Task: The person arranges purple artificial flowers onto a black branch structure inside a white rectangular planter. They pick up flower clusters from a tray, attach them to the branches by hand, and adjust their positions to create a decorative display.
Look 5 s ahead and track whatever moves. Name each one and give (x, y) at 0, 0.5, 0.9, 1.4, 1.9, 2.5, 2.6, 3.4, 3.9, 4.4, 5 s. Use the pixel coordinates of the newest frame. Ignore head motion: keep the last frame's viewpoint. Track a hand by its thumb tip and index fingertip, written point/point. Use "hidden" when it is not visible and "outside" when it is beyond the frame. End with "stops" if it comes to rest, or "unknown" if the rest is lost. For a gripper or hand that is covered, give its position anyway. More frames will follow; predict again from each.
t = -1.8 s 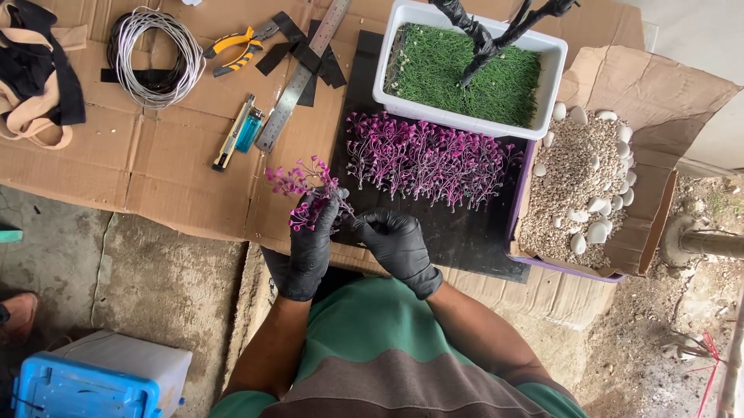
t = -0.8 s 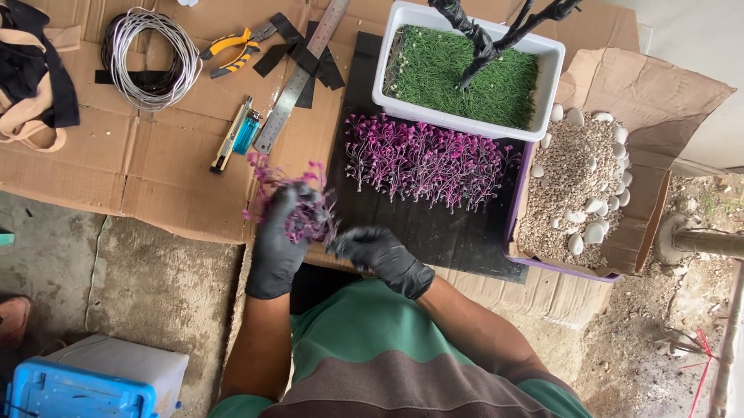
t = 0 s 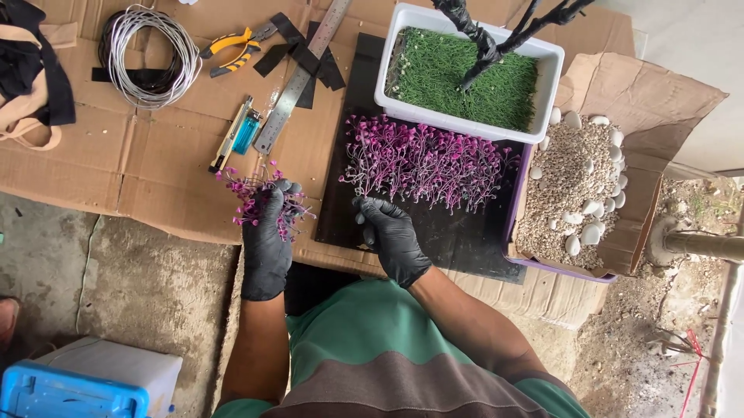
bunch of purple flower sprigs: (269, 200) (267, 201) (270, 200) (276, 201) (293, 207) (294, 206) (297, 206) (298, 206) (255, 198) (276, 197) (225, 206)
purple flower sprig: hidden hidden hidden hidden hidden hidden hidden (349, 172) (330, 212) (354, 166) hidden
left hand: (278, 192)/(283, 184) (283, 195)/(288, 187) (284, 194)/(289, 186) (291, 196)/(296, 187) (310, 201)/(320, 189) (327, 196)/(318, 179) (329, 205)/(331, 187) (319, 198)/(319, 193) (262, 182)/(260, 179) (300, 189)/(292, 177) (235, 197)/(244, 191)
right hand: (363, 199)/(357, 205) (349, 186)/(348, 187) (346, 188)/(345, 190) (347, 198)/(341, 204) (341, 203)/(338, 204) (337, 212)/(341, 194) (335, 215)/(339, 202) (367, 189)/(366, 192) (348, 219)/(347, 221) (357, 199)/(360, 186) (296, 199)/(291, 186)

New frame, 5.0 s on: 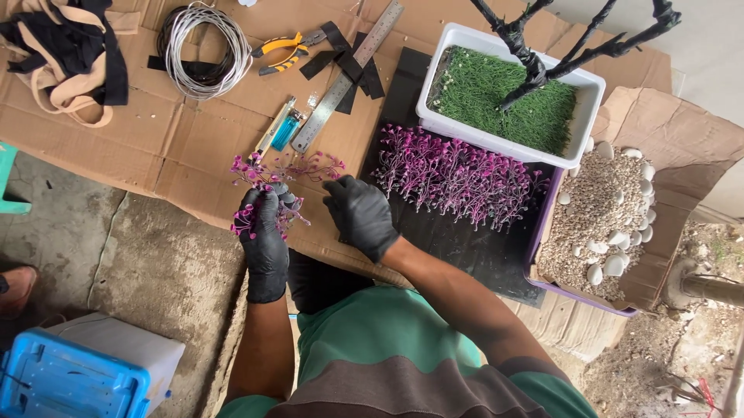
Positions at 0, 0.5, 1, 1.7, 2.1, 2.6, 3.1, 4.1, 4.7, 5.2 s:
bunch of purple flower sprigs: (263, 200) (245, 209) (264, 197) (321, 208) (327, 213) (327, 190) (354, 205) (350, 210) (350, 210) (369, 207)
purple flower sprig: (314, 167) (330, 164) (383, 191) (392, 178) hidden hidden hidden hidden hidden hidden
purple flower sprig: hidden hidden hidden hidden hidden (384, 205) (388, 220) (429, 198) hidden hidden
left hand: (273, 192)/(281, 187) (255, 207)/(259, 201) (273, 186)/(278, 178) (334, 204)/(342, 208) (350, 216)/(355, 209) (338, 191)/(334, 192) (367, 216)/(356, 208) (360, 201)/(368, 202) (367, 205)/(370, 196) (397, 197)/(392, 187)
right hand: (327, 201)/(325, 188) (282, 160)/(283, 160) (360, 236)/(358, 224) (407, 212)/(399, 192) (364, 225)/(366, 211) (398, 233)/(400, 218) (400, 243)/(400, 235) (426, 233)/(433, 229) (463, 221)/(471, 220) (435, 229)/(443, 228)

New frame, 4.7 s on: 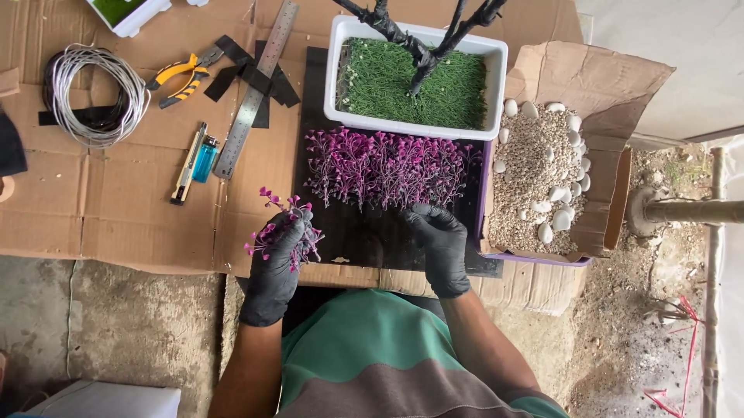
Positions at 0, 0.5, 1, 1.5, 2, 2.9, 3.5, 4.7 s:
bunch of purple flower sprigs: (285, 230) (301, 223) (297, 226) (275, 225) (261, 237) (293, 237) (299, 238) (278, 238)
purple flower sprig: hidden hidden hidden (317, 221) (383, 198) hidden hidden hidden
left hand: (300, 221)/(304, 210) (327, 207)/(322, 197) (336, 231)/(317, 195) (303, 213)/(291, 200) (273, 222)/(267, 194) (310, 229)/(303, 197) (318, 226)/(312, 200) (298, 229)/(285, 189)
right hand: (404, 213)/(412, 210) (375, 229)/(383, 225) (334, 232)/(335, 234) (343, 240)/(338, 246) (383, 226)/(384, 233) (445, 212)/(429, 227) (338, 243)/(338, 249) (366, 230)/(368, 231)

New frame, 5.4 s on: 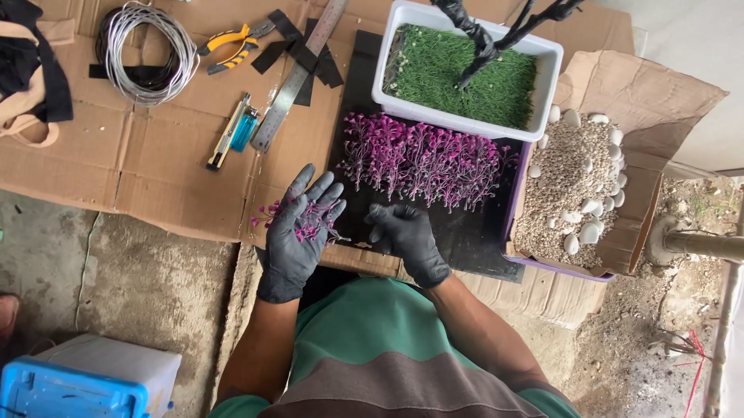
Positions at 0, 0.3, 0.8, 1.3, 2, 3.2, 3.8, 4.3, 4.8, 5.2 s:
bunch of purple flower sprigs: (299, 219) (305, 216) (288, 210) (301, 214) (352, 218) hidden hidden hidden hidden hidden
purple flower sprig: hidden hidden (349, 233) (462, 199) hidden hidden hidden hidden hidden hidden
left hand: (303, 198)/(311, 168) (302, 194)/(318, 164) (277, 188)/(297, 159) (286, 187)/(318, 169) (348, 190)/(381, 175) (364, 242)/(358, 184) (369, 190)/(365, 189) (367, 169)/(356, 165) (391, 148)/(359, 105) (421, 154)/(381, 103)
right hand: (367, 207)/(369, 221) (350, 237)/(351, 234) (382, 247)/(382, 255) (461, 226)/(457, 229) (404, 236)/(405, 237) (396, 224)/(397, 223) (384, 225)/(386, 223) (425, 237)/(423, 237) (451, 180)/(507, 153) (441, 159)/(499, 140)

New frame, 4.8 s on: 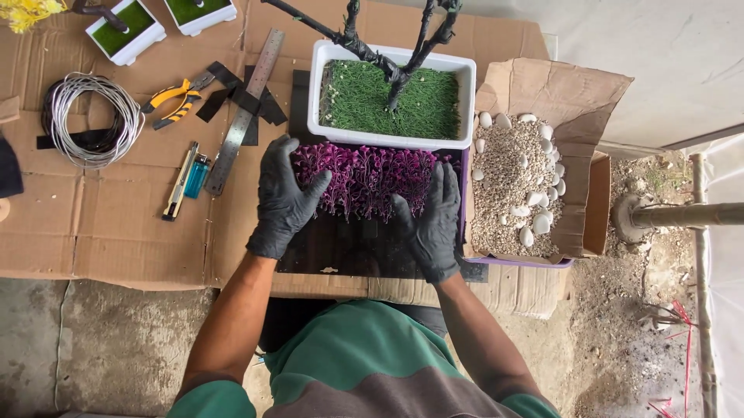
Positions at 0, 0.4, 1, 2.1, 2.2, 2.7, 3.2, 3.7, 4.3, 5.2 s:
white planter with black branch: (391, 96) (391, 96) (391, 96) (391, 96) (391, 96) (387, 99) (386, 131) (383, 128) (384, 123) (386, 120)
pile of purple flower sprigs: (365, 180) (372, 177) (371, 222) stops
left hand: (333, 173)/(296, 138) (365, 174)/(319, 133) (366, 218)/(327, 178) (305, 154)/(282, 129) (305, 127)/(291, 109) (318, 105)/(307, 96) (315, 145)/(305, 134) (312, 140)/(303, 128) (312, 136)/(303, 125) (295, 176)/(275, 150)
right hand: (392, 195)/(437, 161) (386, 176)/(436, 150) (379, 226)/(429, 194) (421, 206)/(455, 170) (447, 173)/(474, 145) (463, 126)/(465, 119) (458, 158)/(462, 149) (458, 157)/(460, 150) (459, 153)/(460, 141) (429, 224)/(454, 185)

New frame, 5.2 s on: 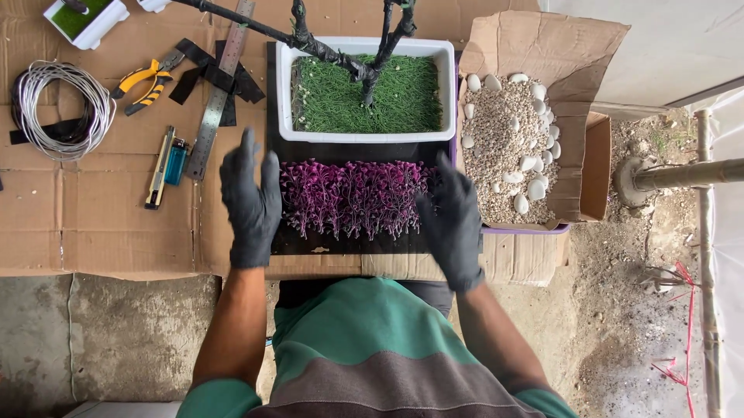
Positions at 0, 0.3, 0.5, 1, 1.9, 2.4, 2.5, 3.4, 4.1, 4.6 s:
pile of purple flower sprigs: (353, 199) (353, 199) (354, 194) (349, 180) stops
purple flower sprig: hidden hidden hidden hidden (275, 187) (302, 193) (333, 202) (395, 198) (423, 183) (404, 151)
left hand: (274, 155)/(251, 129) (313, 221)/(273, 186) (319, 209)/(286, 177) (296, 213)/(275, 197) (273, 213)/(279, 212) (308, 223)/(314, 224) (330, 233)/(338, 236) (385, 230)/(393, 218) (387, 211)/(395, 204) (384, 209)/(390, 193)
right hand: (418, 198)/(442, 155) (399, 239)/(423, 199) (382, 228)/(407, 184) (396, 236)/(408, 203) (373, 231)/(372, 225) (360, 234)/(360, 229) (351, 236)/(352, 224) (394, 220)/(396, 220) (390, 211)/(394, 200) (393, 201)/(396, 191)

